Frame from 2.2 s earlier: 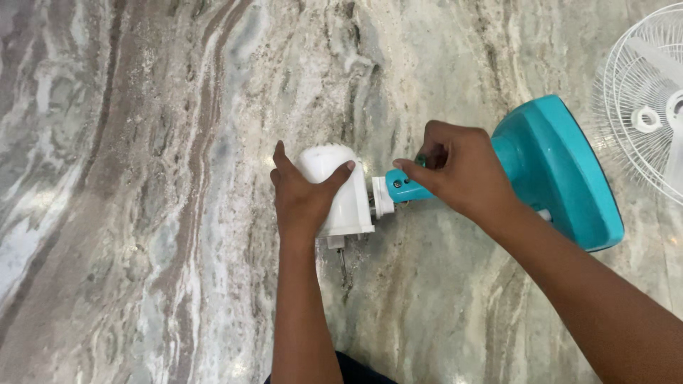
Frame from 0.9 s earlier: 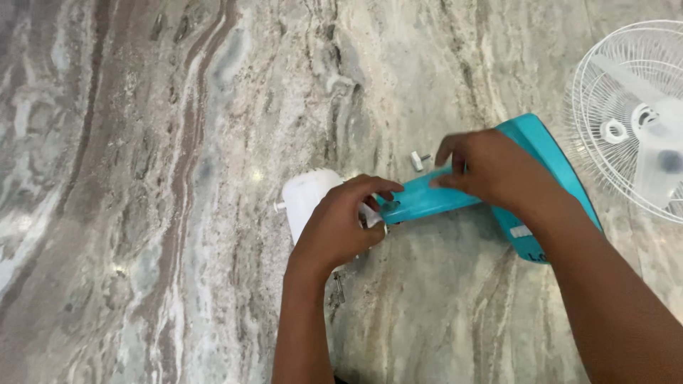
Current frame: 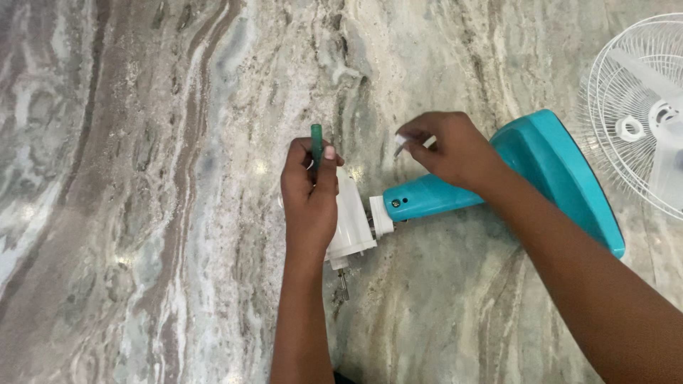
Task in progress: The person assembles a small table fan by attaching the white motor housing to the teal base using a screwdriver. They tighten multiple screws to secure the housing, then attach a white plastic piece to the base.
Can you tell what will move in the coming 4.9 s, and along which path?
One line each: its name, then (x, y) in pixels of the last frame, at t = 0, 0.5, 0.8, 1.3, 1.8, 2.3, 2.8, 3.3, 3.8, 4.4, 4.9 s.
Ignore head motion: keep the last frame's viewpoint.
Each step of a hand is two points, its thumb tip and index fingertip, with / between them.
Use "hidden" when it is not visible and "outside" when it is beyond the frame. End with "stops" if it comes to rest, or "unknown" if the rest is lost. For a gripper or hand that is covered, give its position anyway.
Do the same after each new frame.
teal fan base with white motor housing: (465, 192) (482, 177) (483, 177) (495, 165) (486, 169) (490, 166) (488, 162) (488, 170) (481, 174) stops
green-handled screwdriver: (317, 147) (365, 165) (363, 167) (362, 162) (361, 162) (361, 163) (361, 162) (366, 164) (376, 178) (367, 176) (378, 177)
white plastic wing screw: (401, 143) (400, 194) (398, 192) (405, 194) (398, 186) (399, 194) (401, 195) (396, 194) stops
left hand: (332, 145)/(334, 149) (385, 175)/(370, 170) (385, 179)/(369, 174) (383, 170)/(368, 170) (383, 169)/(367, 169) (385, 170)/(370, 171) (384, 169)/(368, 171) (387, 172)/(367, 172) (392, 210)/(384, 183) (394, 200)/(374, 168) (393, 211)/(386, 165)
right hand: (411, 148)/(405, 136) (416, 194)/(397, 190) (416, 196)/(393, 182) (409, 194)/(406, 182) (398, 197)/(418, 199) (404, 200)/(407, 188) (409, 197)/(389, 182) (394, 194)/(417, 196) (407, 199)/(395, 183) (414, 196)/(402, 185) (409, 198)/(395, 184)

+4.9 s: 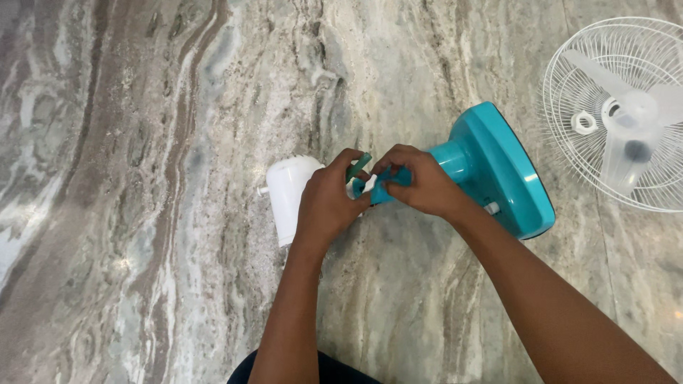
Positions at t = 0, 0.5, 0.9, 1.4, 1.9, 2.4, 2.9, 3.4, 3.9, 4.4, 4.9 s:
left hand: (370, 198)/(364, 157) (370, 185)/(357, 154) (364, 180)/(355, 148) (367, 188)/(357, 153) (376, 196)/(371, 153) (368, 189)/(362, 153) (381, 197)/(369, 154) (374, 195)/(370, 154) (372, 189)/(359, 150) (371, 196)/(368, 153) (367, 183)/(354, 147)
right hand: (388, 188)/(375, 175) (391, 186)/(380, 184) (393, 183)/(382, 184) (398, 188)/(384, 186) (402, 185)/(377, 173) (406, 186)/(390, 185) (396, 186)/(383, 175) (379, 193)/(382, 177) (389, 187)/(382, 186) (378, 192)/(384, 176) (388, 186)/(386, 184)

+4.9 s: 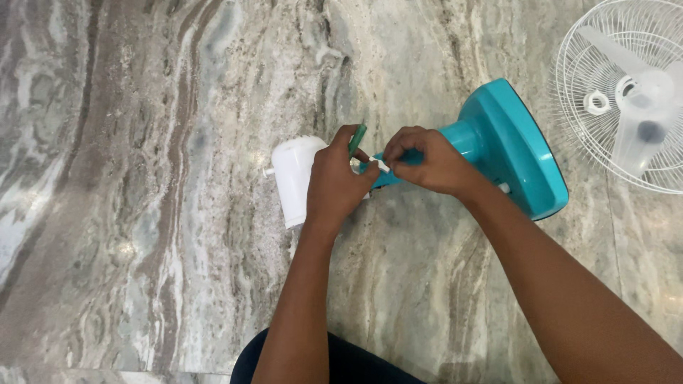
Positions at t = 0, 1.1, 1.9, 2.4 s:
left hand: (373, 166)/(359, 129) (373, 167)/(359, 128) (378, 178)/(370, 131) (366, 135)/(358, 120)
right hand: (394, 169)/(392, 167) (386, 166)/(396, 167) (388, 176)/(390, 159) (393, 141)/(385, 134)

